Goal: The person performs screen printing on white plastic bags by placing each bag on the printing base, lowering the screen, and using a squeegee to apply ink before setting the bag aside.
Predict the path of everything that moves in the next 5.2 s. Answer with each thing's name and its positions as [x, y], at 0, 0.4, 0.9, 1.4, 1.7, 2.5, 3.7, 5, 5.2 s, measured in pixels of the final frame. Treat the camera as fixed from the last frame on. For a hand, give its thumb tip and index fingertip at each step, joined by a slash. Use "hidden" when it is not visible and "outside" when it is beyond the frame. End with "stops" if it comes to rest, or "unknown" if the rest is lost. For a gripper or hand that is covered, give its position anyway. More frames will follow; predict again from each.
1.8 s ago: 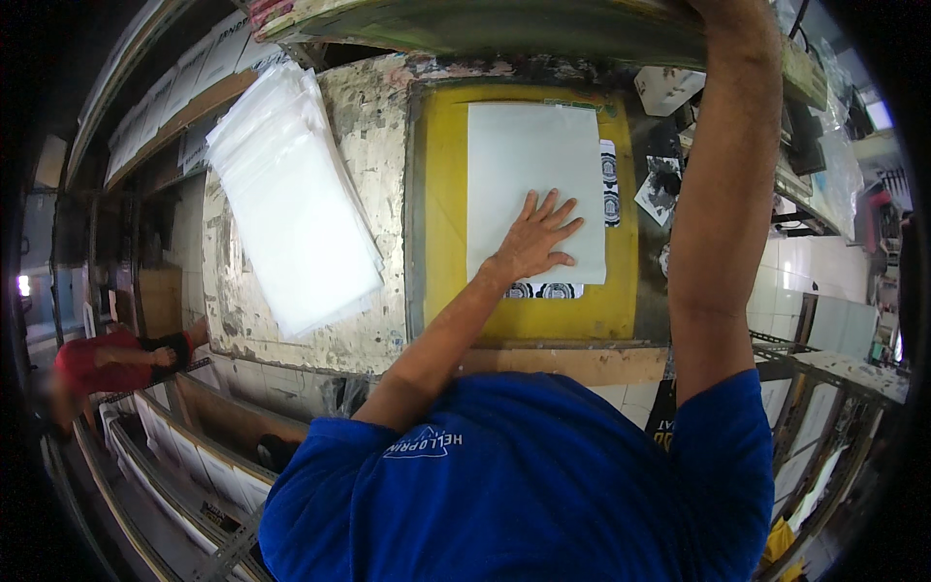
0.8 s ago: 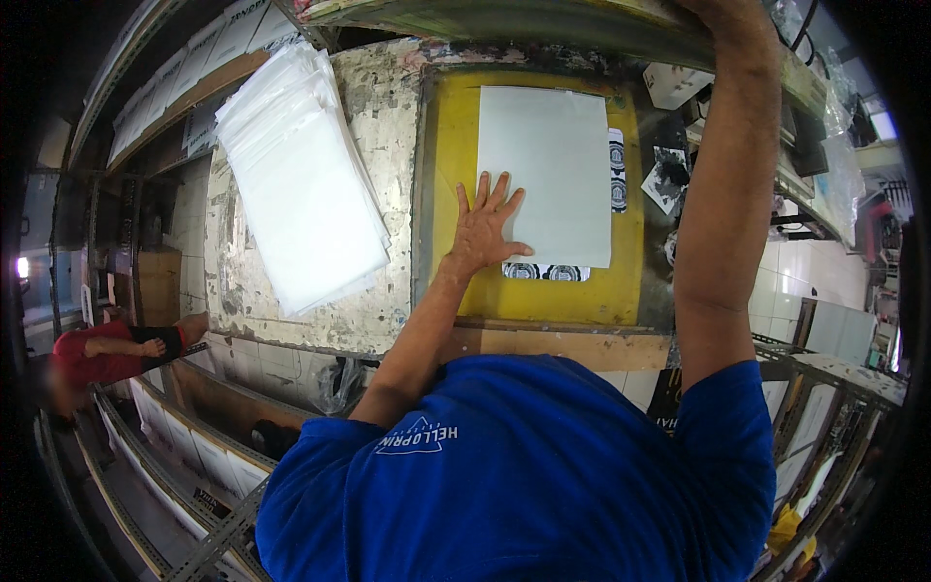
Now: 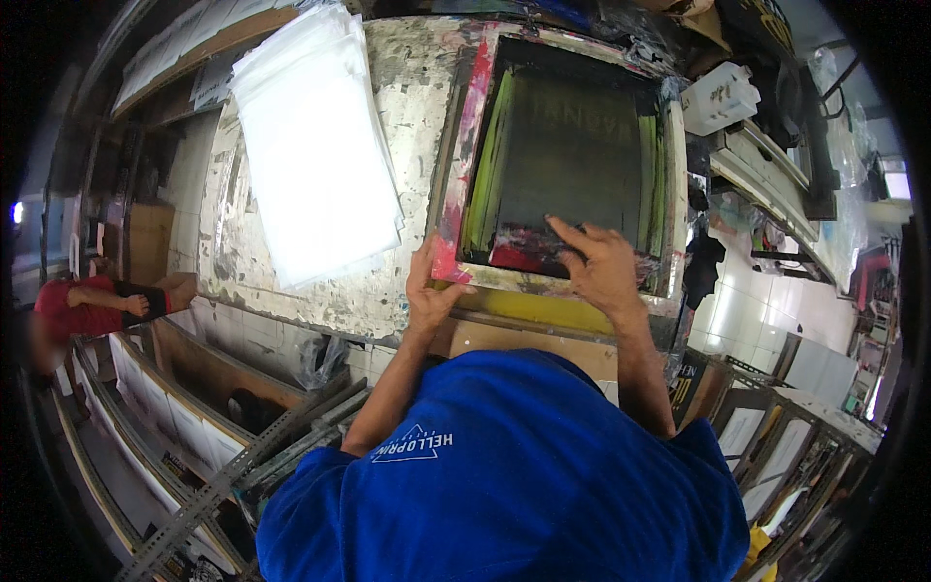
wooden screen printing frame: [567, 163] [564, 168] [554, 166] [558, 163] [573, 160] outside outside [624, 3] [616, 2]
red ink-stained squeegee: [560, 253] [572, 191] [579, 75] [588, 57] [588, 153] hidden outside hidden hidden
white plastic bag: hidden hidden hidden hidden hidden [619, 148] [284, 185] [183, 301] [183, 301]
white plastic bag: hidden hidden hidden hidden hidden hidden hidden [399, 166] [458, 183]
left hand: [475, 287]/[440, 239] [470, 289]/[445, 247] [474, 295]/[444, 250] [473, 297]/[441, 254] [473, 286]/[431, 241] [516, 98]/[511, 86] [229, 243]/[220, 251] [448, 189]/[447, 188] [520, 226]/[508, 188]
right hand: [560, 260]/[554, 216] [573, 207]/[560, 159] [580, 81]/[566, 41] [594, 65]/[589, 33] [604, 159]/[597, 107] outside outside outside outside

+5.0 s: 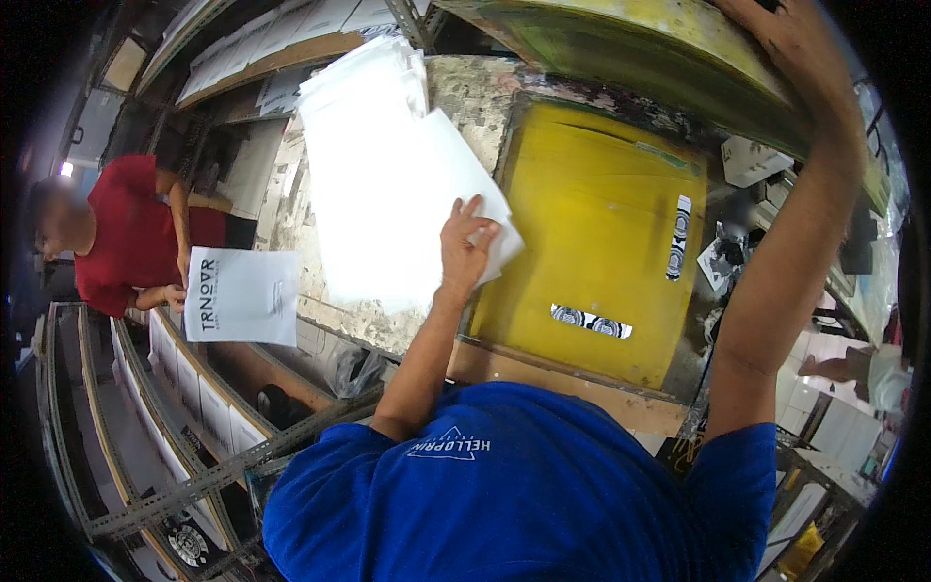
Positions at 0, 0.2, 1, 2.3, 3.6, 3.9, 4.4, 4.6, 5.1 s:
wooden screen printing frame: [655, 61] [648, 60] [698, 85] [613, 210] [610, 217] [621, 207] [646, 93] [654, 70] [664, 55]
red ink-stained squeegee: hidden hidden hidden [596, 302] [639, 126] [629, 273] hidden hidden hidden
white plastic bag: [451, 201] [507, 222] [612, 228] hidden hidden hidden [633, 218] [624, 220] [623, 217]
left hand: [495, 227]/[494, 227] [561, 270]/[554, 231] [634, 317]/[655, 272] [510, 322]/[484, 279] [510, 331]/[481, 285] [512, 308]/[472, 260] [546, 117]/[532, 98] [567, 138]/[563, 116] [560, 125]/[558, 120]
right hand: outside outside [744, 3]/outside [589, 311]/[583, 268] [645, 138]/[642, 99] [639, 283]/[626, 224] [722, 57]/[705, 9] [728, 14]/outside [717, 6]/outside

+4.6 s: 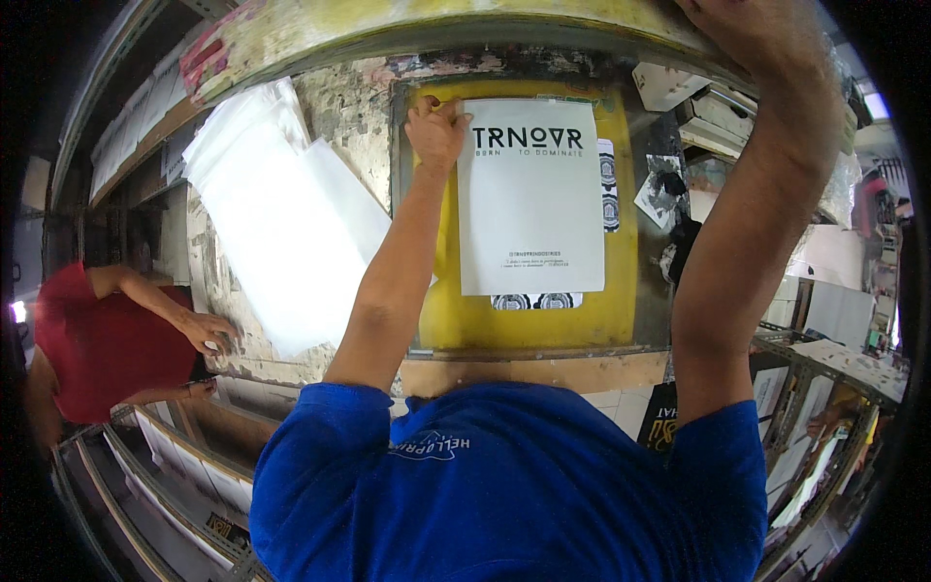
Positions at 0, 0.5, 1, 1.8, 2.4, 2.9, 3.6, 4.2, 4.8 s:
wooden screen printing frame: [487, 26] outside outside [490, 5] [526, 16] [545, 34] [523, 189] [520, 183] [513, 180]
red ink-stained squeegee: hidden hidden hidden outside hidden hidden [532, 274] [536, 187] [518, 57]
white plastic bag: [531, 196] [529, 194] [495, 201] [237, 364] [237, 364] [237, 364] [237, 364] [237, 364] hidden
white plastic bag: [337, 240] [337, 240] [337, 240] [343, 244] [513, 181] [530, 194] hidden hidden hidden
left hand: [458, 114]/[447, 92] [447, 103]/[443, 99] [389, 126]/[388, 124] [347, 261]/[324, 246] [577, 262]/[587, 224] [591, 282]/[602, 245] [445, 325]/[412, 290] [453, 326]/[419, 293] [459, 333]/[420, 298]
right hand: outside outside outside outside outside outside [544, 272]/[530, 229] [538, 197]/[518, 152] [518, 64]/[499, 37]

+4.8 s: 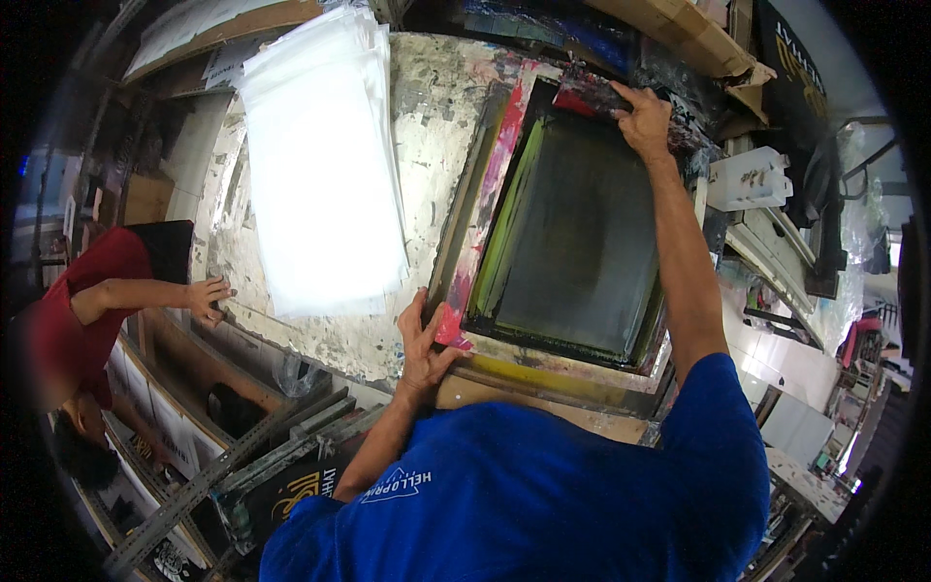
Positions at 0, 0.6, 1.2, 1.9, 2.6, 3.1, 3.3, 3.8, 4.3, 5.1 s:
wooden screen printing frame: [575, 226] [589, 235] [707, 216] [739, 138] [704, 121] [674, 100] [674, 99] [699, 123] [738, 156] [719, 151]
red ink-stained squeegee: [618, 111] [606, 234] [731, 156] [778, 114] [816, 76] [765, 40] [766, 40] [819, 95] hidden hidden
white plastic bag: hidden hidden [655, 324] [606, 255] [309, 223] [226, 355] [226, 355] [226, 355] [226, 355] hidden
white plastic bag: hidden hidden hidden hidden hidden hidden [324, 192] [433, 226] [580, 230] [581, 240]
left hand: [470, 351]/[445, 305] [474, 352]/[438, 303] [508, 128]/[498, 106] [520, 126]/[515, 120] [221, 257]/[221, 258] [382, 291]/[371, 279] [384, 290]/[376, 286] [471, 291]/[466, 257] [584, 309]/[600, 277] [580, 324]/[599, 291]
right hand: [615, 117]/[609, 85] [619, 246]/[626, 194] [790, 211]/[786, 121] [828, 118]/[800, 44] [825, 115]/[826, 49] [808, 103]/[806, 65] [807, 101]/[804, 64] [804, 92]/[788, 34] [821, 95]/[817, 35] [802, 83]/[809, 38]

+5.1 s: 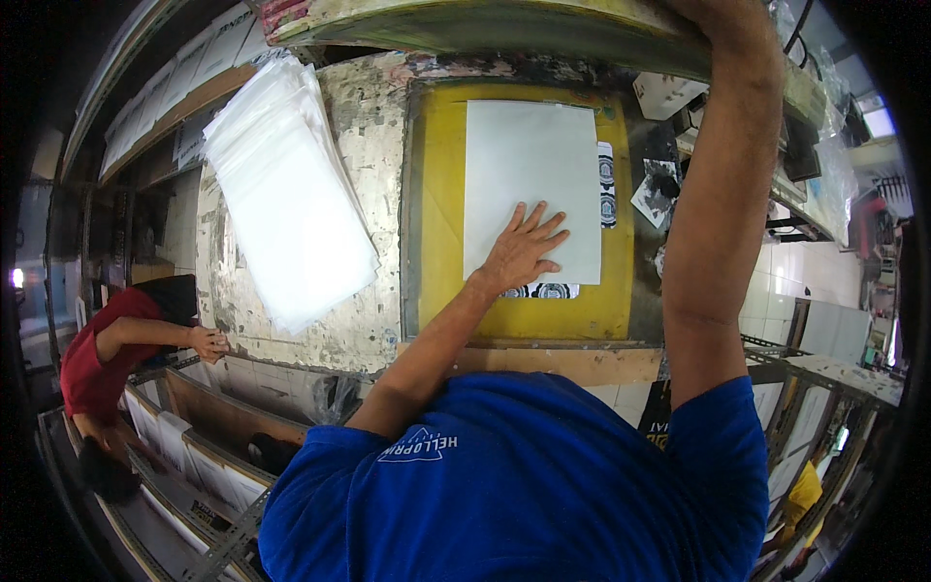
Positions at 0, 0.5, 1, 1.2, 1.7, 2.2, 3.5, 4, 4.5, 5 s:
wooden screen printing frame: [531, 26] [527, 42] [522, 177] [524, 177] [516, 181] [517, 181] [514, 61] [518, 35] [501, 24] [509, 8]
red ink-stained squeegee: hidden hidden [533, 266] [536, 264] [536, 112] [525, 70] outside outside outside outside
white plastic bag: [532, 191] [530, 193] hidden hidden hidden hidden [533, 190] [495, 177] [307, 241] [146, 371]
left hand: [558, 270]/[566, 232] [531, 228]/[493, 165] [459, 314]/[416, 271] [454, 311]/[423, 274] [456, 319]/[423, 282] [456, 318]/[421, 281] [473, 108]/[459, 92] [423, 120]/[419, 120] [241, 260]/[242, 259] [367, 243]/[344, 232]
right hand: outside outside [527, 272]/[515, 232] [535, 280]/[514, 237] [542, 124]/[520, 83] [529, 79]/[508, 57] [591, 35]/outside [599, 1]/outside outside outside

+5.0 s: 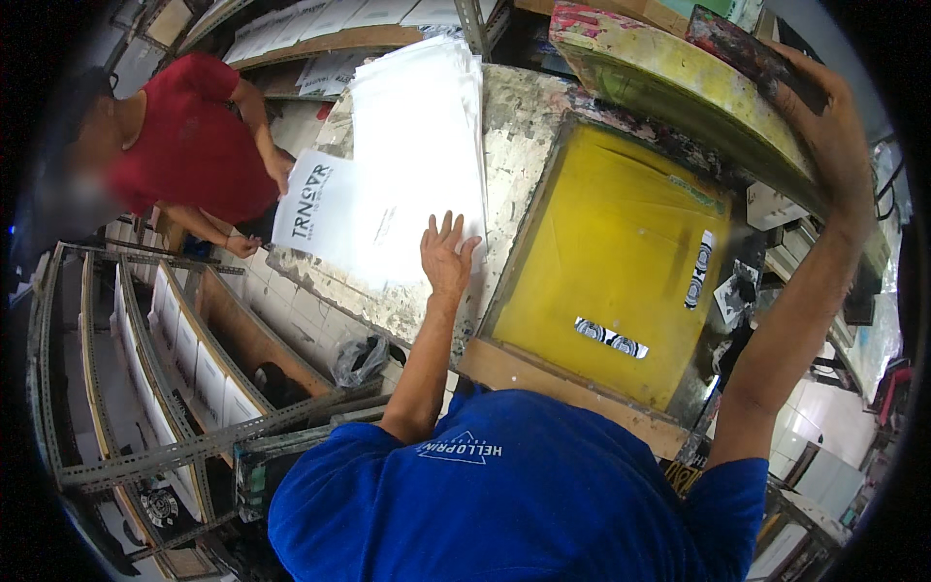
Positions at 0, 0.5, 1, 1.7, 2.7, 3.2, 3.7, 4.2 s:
wooden screen printing frame: [691, 95] [687, 87] [702, 92] [728, 120] [706, 129] [660, 218] [638, 234] [632, 234]
red ink-stained squeegee: [749, 55] [745, 52] [774, 67] hidden hidden [684, 249] [620, 319] [660, 188]
white plastic bag: hidden [418, 184] [538, 202] [638, 247] [640, 252] [623, 310] stops
left hand: [476, 237]/[460, 218] [464, 240]/[459, 232] [572, 273]/[575, 244] [640, 333]/[655, 307] [603, 299]/[607, 258] [574, 290]/[511, 194] [536, 331]/[517, 284] [533, 338]/[514, 291]
right hand: [777, 88]/[774, 55] [766, 82]/[762, 44] [758, 81]/[758, 53] [752, 79]/[765, 49] [755, 83]/[760, 56] [688, 272]/[701, 221] [613, 327]/[613, 285] [661, 196]/[657, 155]

